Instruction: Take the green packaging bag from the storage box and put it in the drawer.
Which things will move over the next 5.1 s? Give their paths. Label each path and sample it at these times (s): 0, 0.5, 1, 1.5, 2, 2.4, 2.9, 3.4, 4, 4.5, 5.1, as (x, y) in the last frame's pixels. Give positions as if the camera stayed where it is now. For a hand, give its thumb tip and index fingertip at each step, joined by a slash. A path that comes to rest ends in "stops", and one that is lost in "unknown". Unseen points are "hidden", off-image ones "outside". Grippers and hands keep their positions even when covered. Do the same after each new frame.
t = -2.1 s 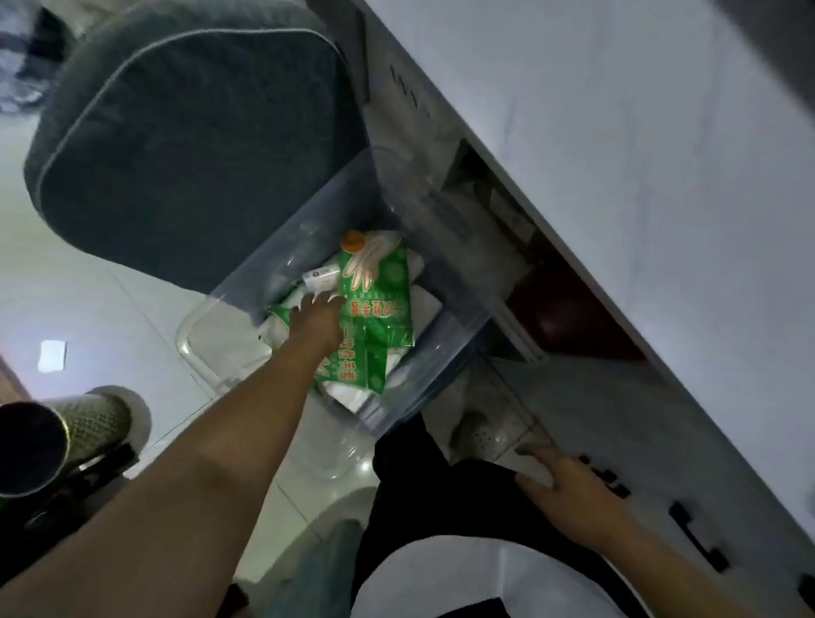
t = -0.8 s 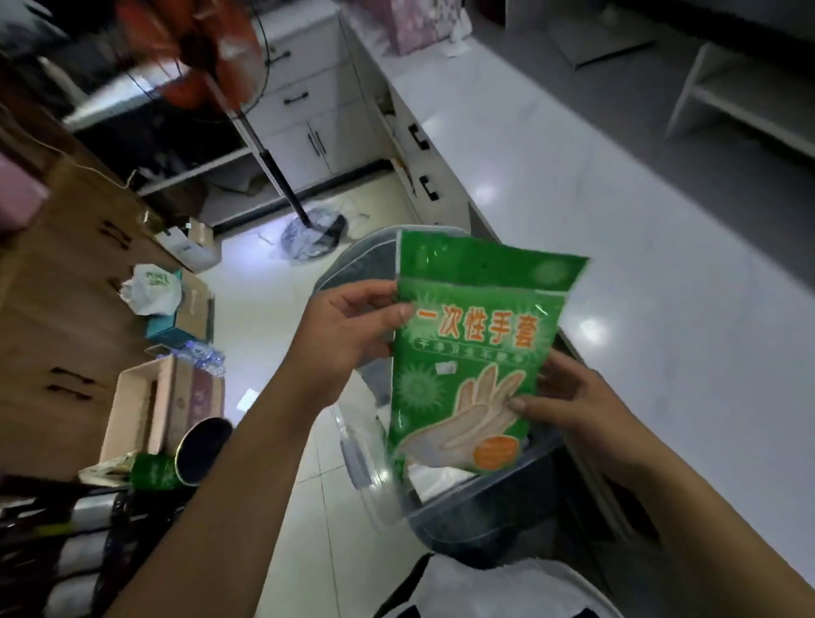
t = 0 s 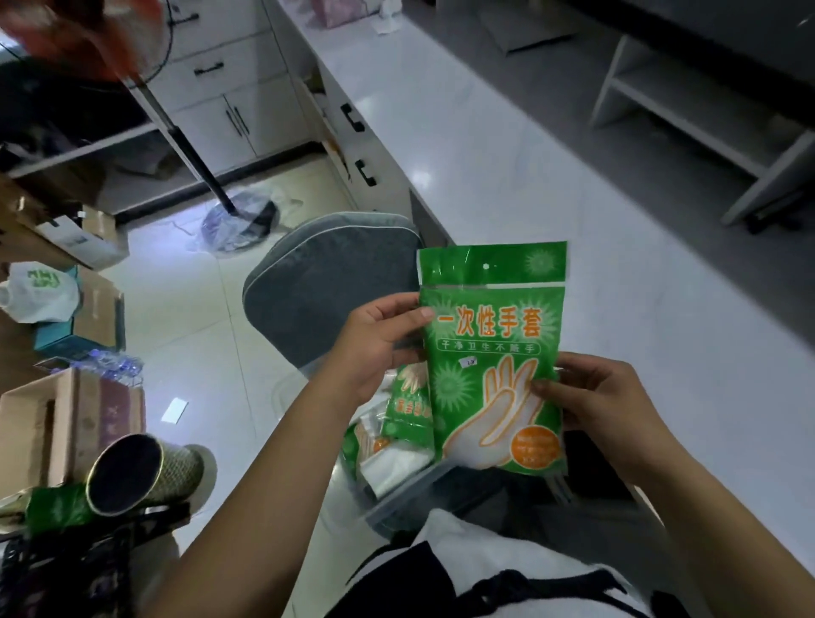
green disposable glove packet: (494, 359) (506, 415) (506, 439) (517, 443) (660, 373) (675, 380) (690, 384) (690, 384) (690, 384) (690, 384) hidden
green disposable glove packet: (410, 405) (410, 405) (410, 405) (413, 390) (385, 388) (413, 391) (401, 437) (454, 372) (557, 388) (651, 426) (666, 381)
left hand: (428, 315)/(432, 303) (385, 439)/(385, 438) (395, 434)/(393, 438) (383, 418)/(389, 416) (381, 367)/(375, 363) (391, 364)/(384, 359) (423, 367)/(420, 363) (418, 267)/(407, 205) (477, 409)/(491, 362) (570, 410)/(606, 371) (609, 353)/(626, 335)
right hand: (533, 387)/(524, 363) (531, 433)/(513, 407) (529, 482)/(515, 449) (546, 486)/(525, 450) (687, 402)/(686, 388) (699, 413)/(732, 410) (475, 454)/(458, 416) (501, 403)/(510, 419) (580, 434)/(579, 427) (678, 479)/(674, 459) (698, 417)/(736, 416)

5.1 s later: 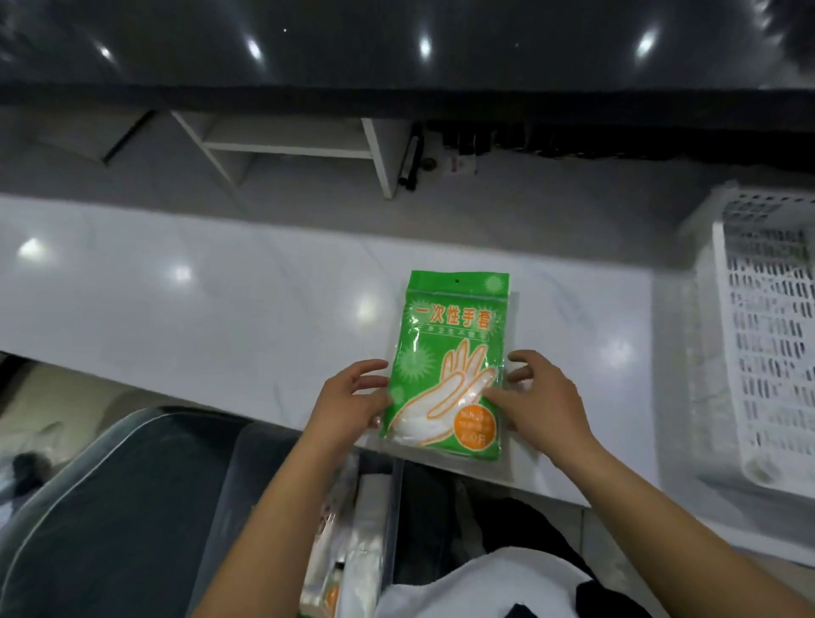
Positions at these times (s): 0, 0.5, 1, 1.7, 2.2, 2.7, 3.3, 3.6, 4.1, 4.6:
green disposable glove packet: (450, 363) (451, 365) (473, 417) outside outside outside outside outside outside outside
left hand: (391, 395)/(391, 366) (405, 380)/(400, 351) (419, 463)/(414, 410) outside outside outside outside outside outside outside
right hand: (481, 390)/(502, 356) (489, 376)/(493, 348) (520, 426)/(505, 404) outside outside outside outside outside outside outside

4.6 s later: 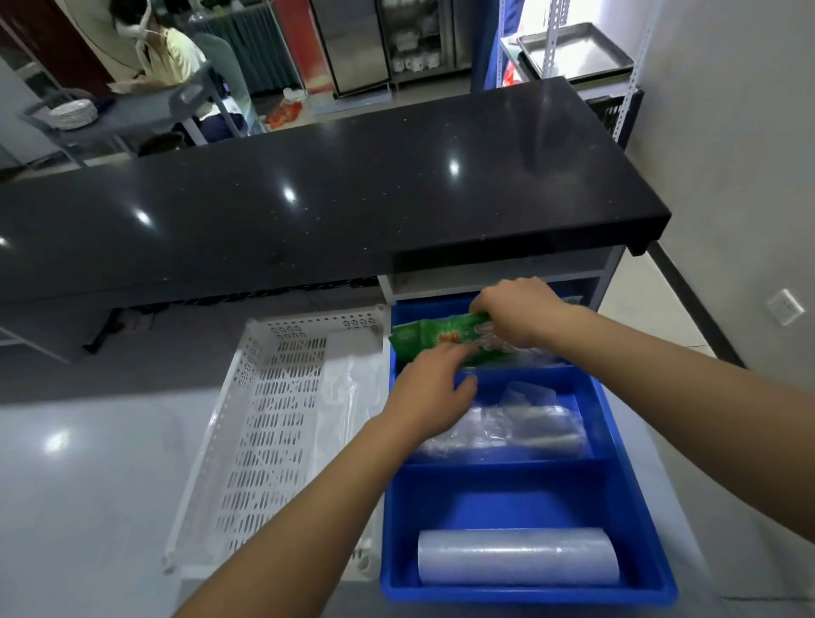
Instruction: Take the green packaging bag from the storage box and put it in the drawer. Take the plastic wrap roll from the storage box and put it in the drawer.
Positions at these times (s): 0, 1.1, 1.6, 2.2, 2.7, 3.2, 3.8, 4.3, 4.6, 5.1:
green disposable glove packet: (458, 340) (476, 316) (479, 321) (483, 319) (473, 318) (476, 319) (476, 319) hidden hidden hidden
left hand: (475, 374)/(474, 340) (458, 342)/(442, 310) (393, 301)/(398, 298) (400, 295)/(405, 288) (395, 314)/(392, 302) (404, 363)/(383, 328) outside/(219, 586) outside outside outside
right hand: (497, 309)/(469, 306) (515, 320)/(522, 295) (564, 281)/(567, 272) (576, 276)/(564, 273) (556, 294)/(546, 286) (517, 340)/(532, 303) outside/(252, 566) outside outside outside

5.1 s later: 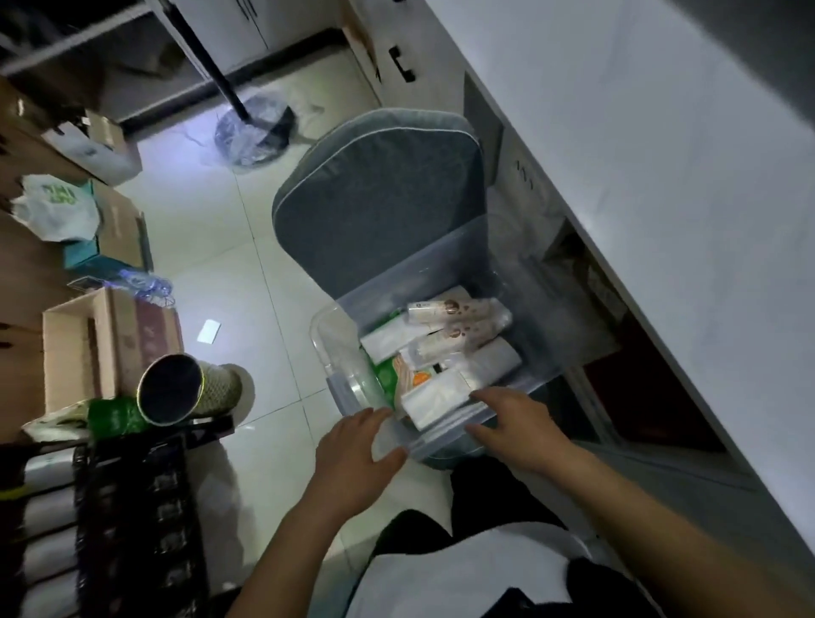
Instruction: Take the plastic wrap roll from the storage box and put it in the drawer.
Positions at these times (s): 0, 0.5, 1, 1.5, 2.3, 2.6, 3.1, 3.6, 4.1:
plastic wrap roll with printed label: (455, 339) (455, 339) (455, 339) (453, 340) (455, 367) (490, 407) (509, 432) (504, 382) (504, 417)
plastic wrap roll with printed label: (452, 310) (452, 310) (452, 310) (452, 310) (452, 310) (452, 310) (457, 309) (430, 321) (419, 354)
left hand: (406, 446)/(391, 406) (424, 394)/(417, 372) (438, 357)/(440, 334) (434, 369)/(435, 347) (424, 382)/(425, 363) (424, 348)/(429, 322) (432, 316)/(441, 302) (428, 357)/(421, 320) (406, 396)/(413, 338)
right hand: (465, 427)/(470, 395) (476, 424)/(479, 403) (478, 427)/(481, 403) (466, 373)/(476, 365) (441, 345)/(455, 341) (482, 383)/(500, 384) (511, 414)/(526, 409) (502, 363)/(516, 355) (498, 407)/(524, 387)

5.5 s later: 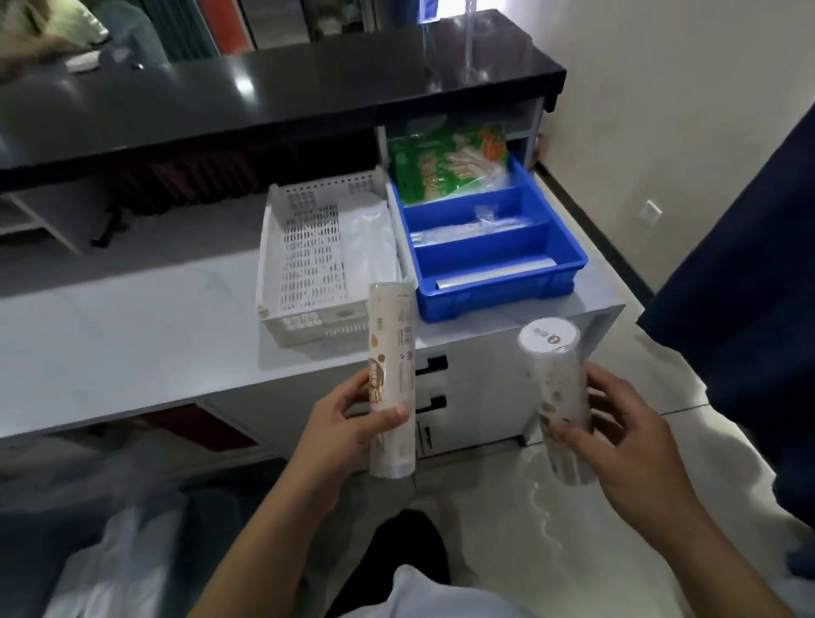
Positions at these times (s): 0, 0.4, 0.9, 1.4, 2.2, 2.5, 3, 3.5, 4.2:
plastic wrap roll with printed label: (562, 400) (503, 238) (485, 258) (501, 250) (501, 250) hidden hidden hidden hidden
plastic wrap roll with printed label: (392, 380) (386, 214) (380, 193) (391, 200) (474, 182) (528, 214) (533, 220) (529, 218) (527, 209)
left hand: (405, 415)/(387, 365) (401, 250)/(389, 222) (392, 230)/(384, 206) (402, 241)/(386, 221) (464, 238)/(452, 198) (498, 252)/(506, 224) (498, 260)/(505, 233) (517, 264)/(504, 233) (497, 271)/(467, 235)
right hand: (548, 430)/(565, 369) (524, 263)/(510, 218) (512, 258)/(475, 243) (455, 289)/(440, 284) (544, 236)/(532, 227) (607, 223)/(601, 211) (560, 252)/(548, 227) (559, 260)/(550, 237) (557, 245)/(547, 227)

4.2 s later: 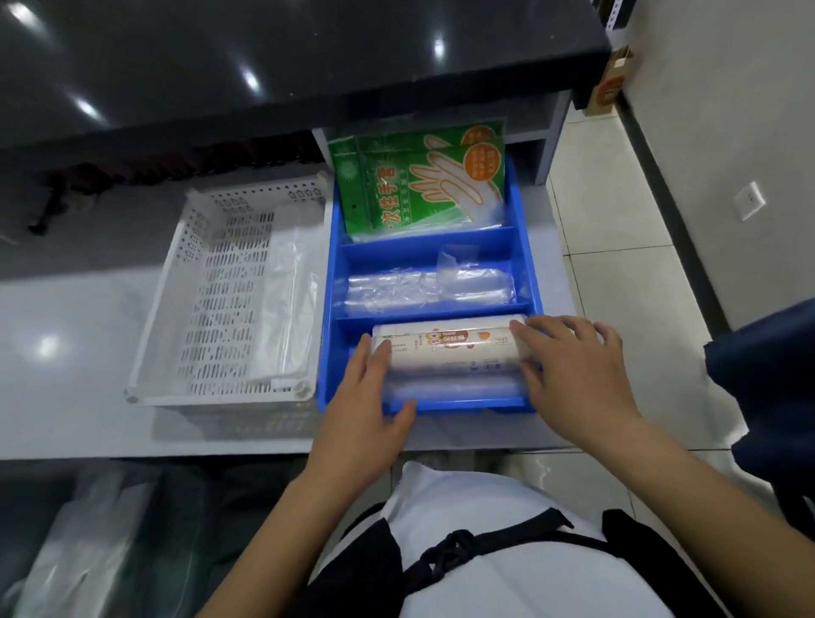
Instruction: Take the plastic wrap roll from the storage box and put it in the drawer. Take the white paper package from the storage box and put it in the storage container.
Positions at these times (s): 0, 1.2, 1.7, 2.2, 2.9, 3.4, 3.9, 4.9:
plastic wrap roll with printed label: (451, 345) (290, 439) stops
white package with rubber band: hidden (109, 558) (109, 558) (109, 558) (109, 558) (99, 560) (19, 611) outside
left hand: (415, 397)/(388, 332) outside outside outside outside outside/(64, 612) outside outside
right hand: (517, 364)/(514, 324) outside/(81, 613) outside outside (59, 588)/(63, 555) (50, 595)/(61, 564) (9, 599)/(35, 573) outside

